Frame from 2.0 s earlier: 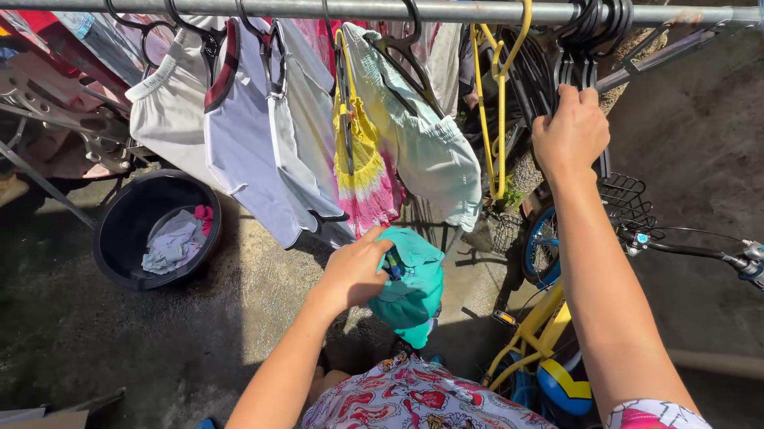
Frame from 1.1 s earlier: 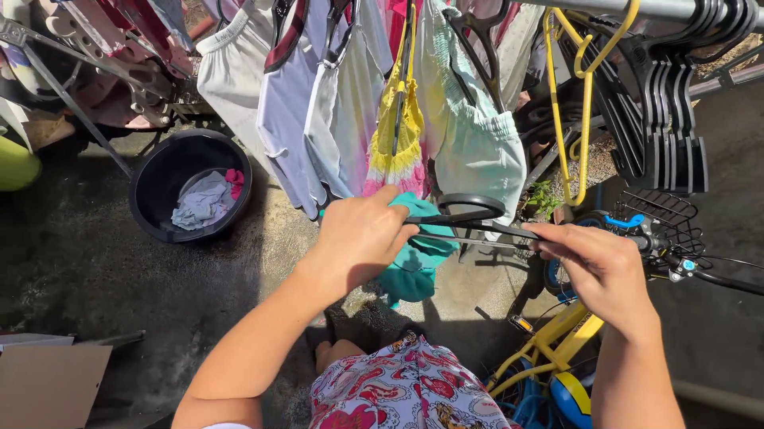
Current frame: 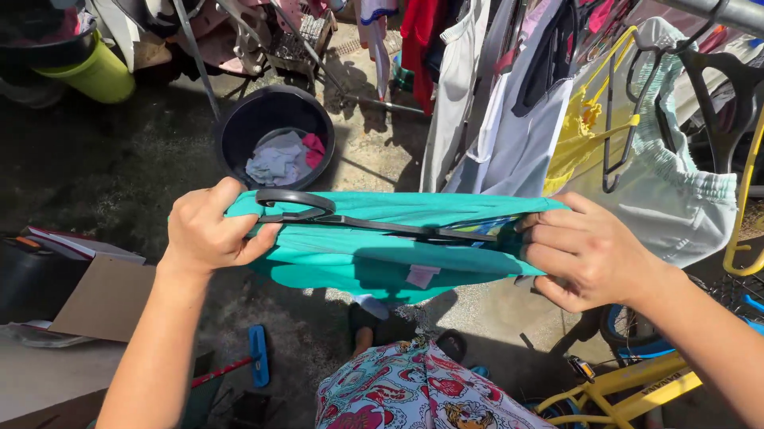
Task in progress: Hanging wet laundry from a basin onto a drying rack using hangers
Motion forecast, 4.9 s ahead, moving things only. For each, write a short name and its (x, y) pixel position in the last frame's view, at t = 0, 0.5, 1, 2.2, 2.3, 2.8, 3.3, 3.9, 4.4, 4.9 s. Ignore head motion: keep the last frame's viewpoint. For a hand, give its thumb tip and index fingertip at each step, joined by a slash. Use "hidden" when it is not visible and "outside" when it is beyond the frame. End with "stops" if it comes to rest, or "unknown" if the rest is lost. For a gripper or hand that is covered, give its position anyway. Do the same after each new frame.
teal garment: (388, 244) (301, 195) (283, 165) (301, 55) (311, 48) (364, 15) (375, 33) outside (463, 189) (463, 189)
black hanger: (352, 223) (235, 130) (208, 73) outside outside outside outside stops
left hand: (278, 220)/(236, 232) (249, 165)/(212, 171) (264, 139)/(231, 140) (298, 61)/(314, 39) (315, 48)/(329, 31) outside/(405, 2) (390, 3)/(409, 15) (352, 58)/(363, 37) (286, 137)/(295, 140) (242, 160)/(250, 159)
right hand: (530, 276)/(535, 263) (395, 211)/(386, 168) (348, 220)/(353, 168) (312, 100)/(333, 76) (322, 83)/(339, 60) (366, 18)/outside (370, 27)/(392, 4) (325, 59)/(335, 26) (266, 132)/(256, 102) (248, 168)/(253, 160)

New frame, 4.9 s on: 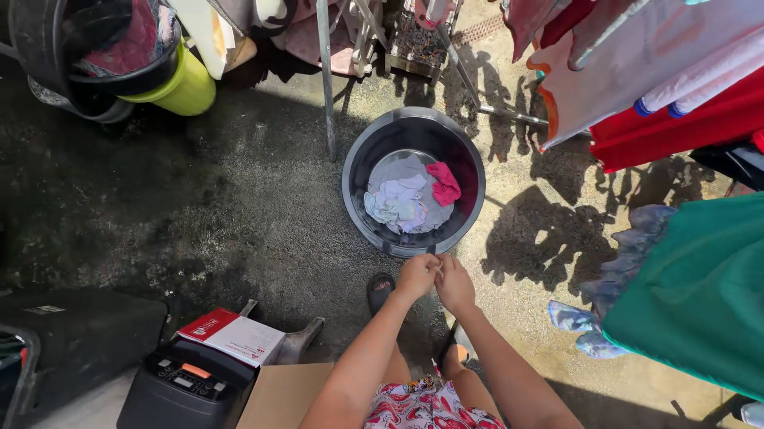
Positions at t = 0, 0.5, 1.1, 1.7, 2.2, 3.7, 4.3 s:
pale blue shorts: (388, 206) (388, 206) (390, 205) (410, 199) (453, 201) outside outside
left hand: (435, 269)/(440, 264) (407, 244)/(411, 241) (400, 207)/(401, 202) (396, 184)/(409, 185) (396, 210)/(402, 194) outside outside
right hand: (436, 272)/(437, 257) (408, 248)/(413, 245) (414, 219)/(416, 215) (434, 192)/(434, 196) (514, 195)/(506, 179) outside outside

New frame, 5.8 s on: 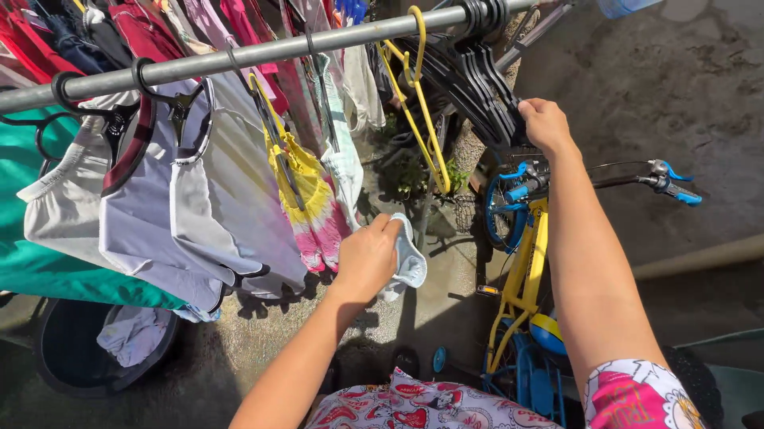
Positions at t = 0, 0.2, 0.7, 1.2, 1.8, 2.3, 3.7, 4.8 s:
pale blue shorts: (406, 256) (410, 261) (411, 264) (397, 266) (270, 353) (104, 408) (406, 356) (347, 151)
gray hanger: (507, 89) (495, 84) (532, 69) (528, 239) (352, 227) (100, 371) (421, 259) (359, 81)
yellow hanger: (415, 107) (415, 107) (415, 107) (415, 107) (415, 107) (415, 107) (415, 107) (410, 80)
left hand: (386, 250)/(395, 230) (390, 249)/(397, 231) (386, 246)/(395, 239) (366, 250)/(374, 240) (287, 290)/(266, 296) outside (368, 146)/(354, 112) (325, 159)/(318, 118)
right hand: (520, 104)/(519, 104) (505, 110)/(511, 109) (573, 87)/(567, 98) (646, 271)/(627, 265) (355, 328)/(335, 319) (278, 311)/(279, 309) (452, 339)/(444, 297) (403, 127)/(398, 113)

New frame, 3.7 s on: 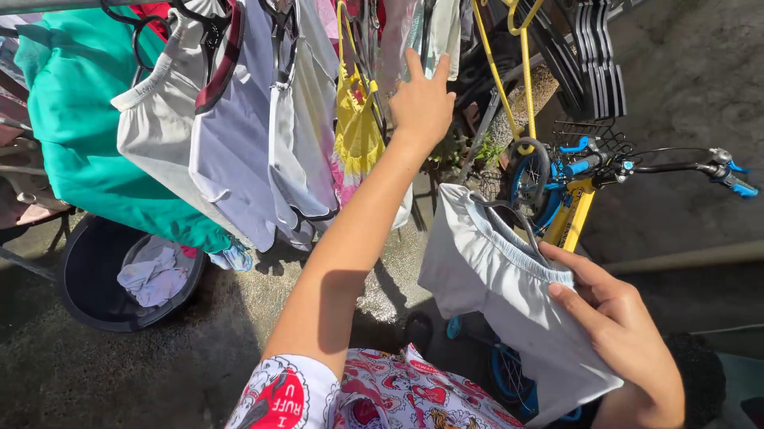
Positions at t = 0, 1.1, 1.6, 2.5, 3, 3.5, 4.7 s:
pale blue shorts: (513, 298) (457, 90) (457, 90) (457, 90) hidden hidden hidden
gray hanger: (523, 209) (456, 22) (456, 22) (456, 22) hidden hidden hidden
gray shirt: hidden hidden hidden hidden (136, 261) (136, 261) (168, 274)
yellow hanger: (511, 66) (506, 28) (540, 38) (560, 28) hidden hidden hidden
left hand: (452, 96)/(443, 56) (403, 106)/(402, 60) (403, 109)/(399, 70) (417, 160)/(426, 116) (289, 372)/(282, 361) (95, 378)/(89, 361) (176, 303)/(180, 299)
right hand: (552, 288)/(539, 249) (499, 76)/(497, 60) (560, 87)/(545, 61) (563, 104)/(560, 76) (272, 255)/(256, 248) (145, 303)/(141, 292) (210, 285)/(212, 278)

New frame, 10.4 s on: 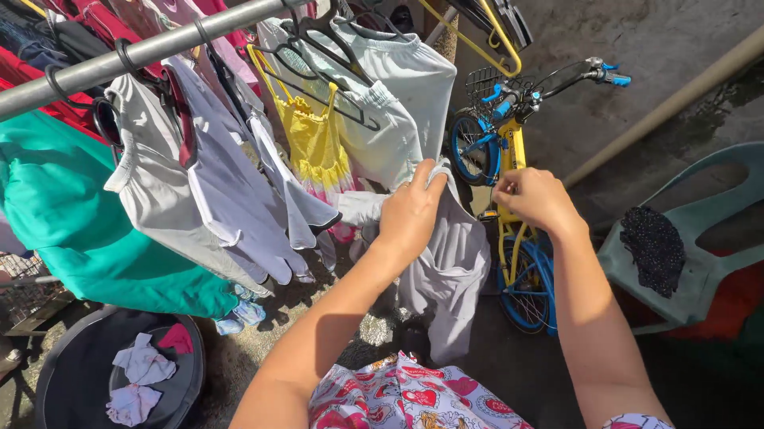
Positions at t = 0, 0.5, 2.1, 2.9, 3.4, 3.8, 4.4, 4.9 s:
gray shirt: (442, 262) (412, 167) (352, 298) outside outside outside outside outside
yellow hanger: (483, 36) outside (461, 223) outside outside outside outside outside
left hand: (420, 207)/(438, 181) (408, 185)/(414, 169) (337, 272)/(340, 239) outside outside outside outside outside
right hand: (500, 191)/(501, 190) (494, 37)/(502, 32) (576, 183)/(556, 169) outside/(278, 398) outside (252, 421)/(210, 402) (259, 397)/(249, 376) (233, 396)/(215, 381)

